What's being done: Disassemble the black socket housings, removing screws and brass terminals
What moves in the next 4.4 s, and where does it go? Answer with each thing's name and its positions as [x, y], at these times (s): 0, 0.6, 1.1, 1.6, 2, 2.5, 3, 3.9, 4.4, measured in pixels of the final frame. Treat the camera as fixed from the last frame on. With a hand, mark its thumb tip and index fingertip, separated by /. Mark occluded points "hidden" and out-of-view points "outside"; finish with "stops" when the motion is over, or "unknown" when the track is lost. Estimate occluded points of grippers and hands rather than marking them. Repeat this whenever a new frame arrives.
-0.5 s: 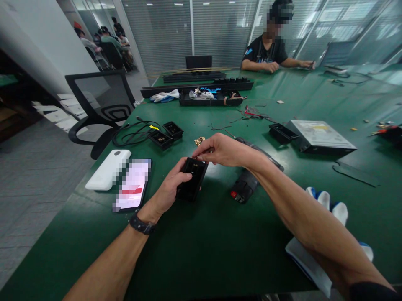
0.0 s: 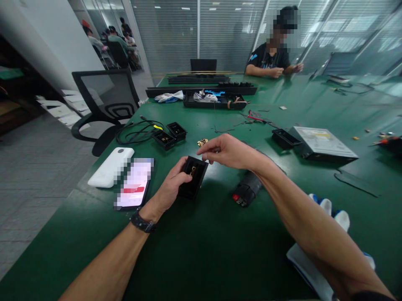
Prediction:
black socket housing: [193, 176] [184, 168] [191, 172] [198, 178] [198, 177] [195, 176] [186, 169] [188, 171] [197, 178]
brass terminal: [193, 171] [182, 161] [188, 166] [197, 171] [196, 171] [193, 168] [185, 163] [186, 164] [195, 169]
brass terminal: hidden [201, 143] [201, 141] [192, 157] [194, 158] [188, 167] [180, 160] [182, 163] [192, 168]
small screw: hidden hidden [226, 170] [226, 170] [226, 170] [226, 170] [224, 167] [211, 167] [211, 167]
left hand: [193, 177]/[197, 166] [185, 170]/[184, 158] [191, 175]/[193, 162] [197, 181]/[200, 166] [197, 180]/[199, 167] [195, 179]/[197, 162] [190, 170]/[185, 153] [191, 170]/[187, 155] [201, 178]/[199, 159]
right hand: [205, 157]/[197, 159] [206, 148]/[203, 145] [205, 143]/[203, 143] [193, 157]/[194, 156] [196, 158]/[197, 157] [197, 150]/[198, 156] [226, 171]/[224, 166] [212, 143]/[212, 141] [198, 156]/[200, 156]

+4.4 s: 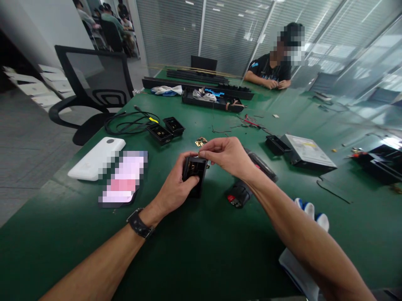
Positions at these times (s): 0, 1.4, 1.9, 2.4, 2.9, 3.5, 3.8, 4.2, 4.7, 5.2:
black socket housing: [195, 176] [192, 175] [188, 169] stops
black cordless drill: [256, 169] [256, 169] [256, 169] [256, 169] [258, 172] [271, 161] [271, 158] [279, 160] [278, 165] [266, 173]
brass terminal: [193, 167] [194, 164] [188, 160] [188, 163] [188, 169] stops
brass terminal: [190, 166] [188, 164] [182, 160] [182, 163] [184, 170] stops
small screw: [209, 166] [209, 166] [209, 166] [209, 166] [209, 166] [209, 166] [210, 167] [211, 168] [208, 131] [197, 131]
left hand: [199, 177]/[198, 157] [193, 171]/[195, 157] [185, 164]/[181, 162] [186, 165]/[178, 160] [249, 190]/[242, 174] [269, 197]/[263, 180] [256, 174]/[248, 172] [212, 168]/[208, 168] [211, 130]/[202, 126] [194, 130]/[191, 129]
right hand: [198, 154]/[199, 154] [200, 159]/[198, 163] [250, 169]/[250, 171] [262, 199]/[256, 195] [259, 195]/[254, 197] [267, 169]/[257, 171] [265, 162]/[258, 153] [273, 169]/[271, 167] [278, 184]/[278, 190] [264, 195]/[264, 204]

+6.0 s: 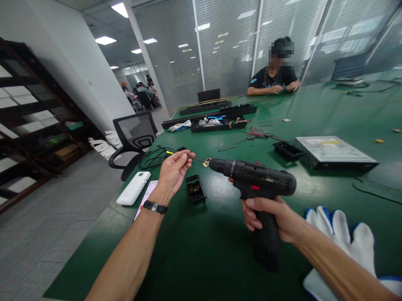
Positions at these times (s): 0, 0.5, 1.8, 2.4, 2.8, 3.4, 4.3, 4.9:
black socket housing: [195, 190] [195, 190] [181, 172] [176, 170] [180, 172] [184, 174] [186, 175] [187, 174]
black cordless drill: [258, 184] [257, 186] [258, 185] [252, 199] [249, 199] [248, 199] [250, 203] [250, 202]
brass terminal: [196, 188] [196, 188] [181, 166] [173, 164] [177, 165] [180, 165] [182, 167] [185, 169]
brass terminal: [192, 190] [192, 190] [178, 169] [170, 167] [174, 169] [177, 168] [180, 170] [181, 172]
small screw: [193, 158] [191, 159] [187, 158] [180, 167] [185, 167] [189, 166] [195, 166] [203, 167]
left hand: [189, 155]/[190, 152] [187, 157]/[189, 152] [189, 185]/[175, 157] [183, 182]/[171, 153] [187, 184]/[176, 154] [190, 185]/[181, 156] [189, 186]/[185, 159] [193, 188]/[188, 160]
right hand: [247, 203]/[251, 213] [245, 208]/[249, 218] [246, 205]/[249, 217] [237, 219]/[244, 239] [234, 219]/[242, 239] [234, 221]/[244, 239] [237, 220]/[240, 227] [239, 217]/[246, 230]

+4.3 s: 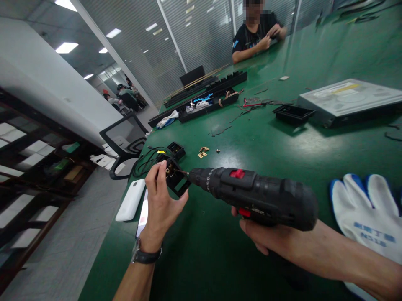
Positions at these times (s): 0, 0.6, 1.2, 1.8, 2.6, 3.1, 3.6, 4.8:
black socket housing: [176, 177] [182, 175] [185, 176] [189, 176] [191, 176] [196, 178] [186, 179] hidden
black cordless drill: [254, 198] [255, 198] [255, 197] [253, 197] [252, 195] [249, 186] [257, 174] [280, 150]
brass terminal: [170, 169] [176, 169] [178, 170] [180, 170] [182, 170] [188, 170] [185, 176] hidden
brass terminal: [168, 173] [172, 174] [174, 174] [176, 173] [177, 173] [184, 173] [181, 178] hidden
small screw: [174, 170] [184, 168] [188, 168] [190, 169] [191, 169] hidden hidden hidden
right hand: [241, 227]/[246, 235] [243, 223]/[255, 240] [244, 228]/[245, 233] [245, 224]/[250, 240] [245, 222]/[259, 241] [245, 222]/[265, 240] [245, 199]/[257, 216] [261, 165]/[255, 160]

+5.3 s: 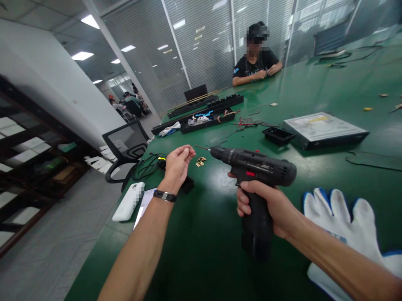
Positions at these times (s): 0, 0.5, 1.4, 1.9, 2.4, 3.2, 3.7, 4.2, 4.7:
black socket housing: [187, 185] [187, 185] [187, 185] [181, 182] [168, 174] [170, 173] [173, 172] [174, 173] [177, 174]
black cordless drill: [254, 171] [246, 178] [247, 176] [248, 178] [242, 184] [238, 189] [237, 190] [238, 191] [240, 195]
small screw: [191, 148] [181, 153] [180, 154] [174, 154] [169, 165] [168, 172] [170, 171] [171, 172] [175, 173]
left hand: [189, 149]/[190, 147] [180, 155]/[180, 153] [172, 152]/[177, 152] [192, 189]/[169, 169] [180, 183]/[156, 161] [181, 182]/[160, 159] [182, 183]/[164, 159] [183, 183]/[166, 158] [185, 185]/[170, 158]
right hand: [240, 184]/[231, 179] [234, 195]/[222, 187] [237, 192]/[224, 185] [236, 194]/[222, 188] [231, 203]/[218, 195] [226, 209]/[215, 200] [226, 210]/[230, 222] [224, 211]/[218, 215] [226, 217]/[242, 243]

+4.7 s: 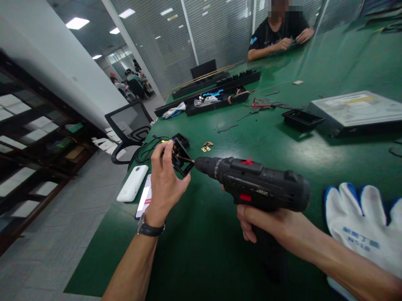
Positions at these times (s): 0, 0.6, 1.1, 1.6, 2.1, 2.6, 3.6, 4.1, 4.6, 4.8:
black socket housing: [181, 158] [185, 159] [187, 158] [188, 159] [190, 159] [192, 161] [193, 161] [196, 165] [189, 167] [190, 167]
black cordless drill: [255, 186] [254, 185] [255, 186] [256, 187] [257, 188] [257, 189] [253, 188] [249, 190] [267, 183] [284, 157]
brass terminal: [177, 155] [179, 154] [181, 151] [181, 152] [183, 154] [185, 155] [187, 156] [193, 157] [188, 163] hidden
brass terminal: [174, 158] [176, 157] [177, 154] [178, 155] [181, 156] [182, 158] [183, 158] [189, 159] [185, 164] hidden
small screw: [179, 157] [183, 157] [188, 156] [190, 157] [195, 157] [196, 159] [196, 159] hidden hidden hidden
left hand: [189, 170]/[173, 140] [190, 171]/[176, 144] [191, 170]/[179, 145] [193, 172]/[180, 146] [194, 173]/[183, 146] [195, 174]/[185, 146] [195, 174]/[188, 147] [196, 178]/[195, 148] [196, 179]/[184, 147] [201, 173]/[180, 149]
right hand: [236, 210]/[255, 240] [238, 210]/[235, 218] [239, 214]/[241, 221] [241, 212]/[250, 227] [242, 211]/[251, 231] [244, 210]/[257, 231] [239, 210]/[253, 227] [241, 214]/[238, 215] [250, 203]/[267, 221] [262, 176]/[256, 179]

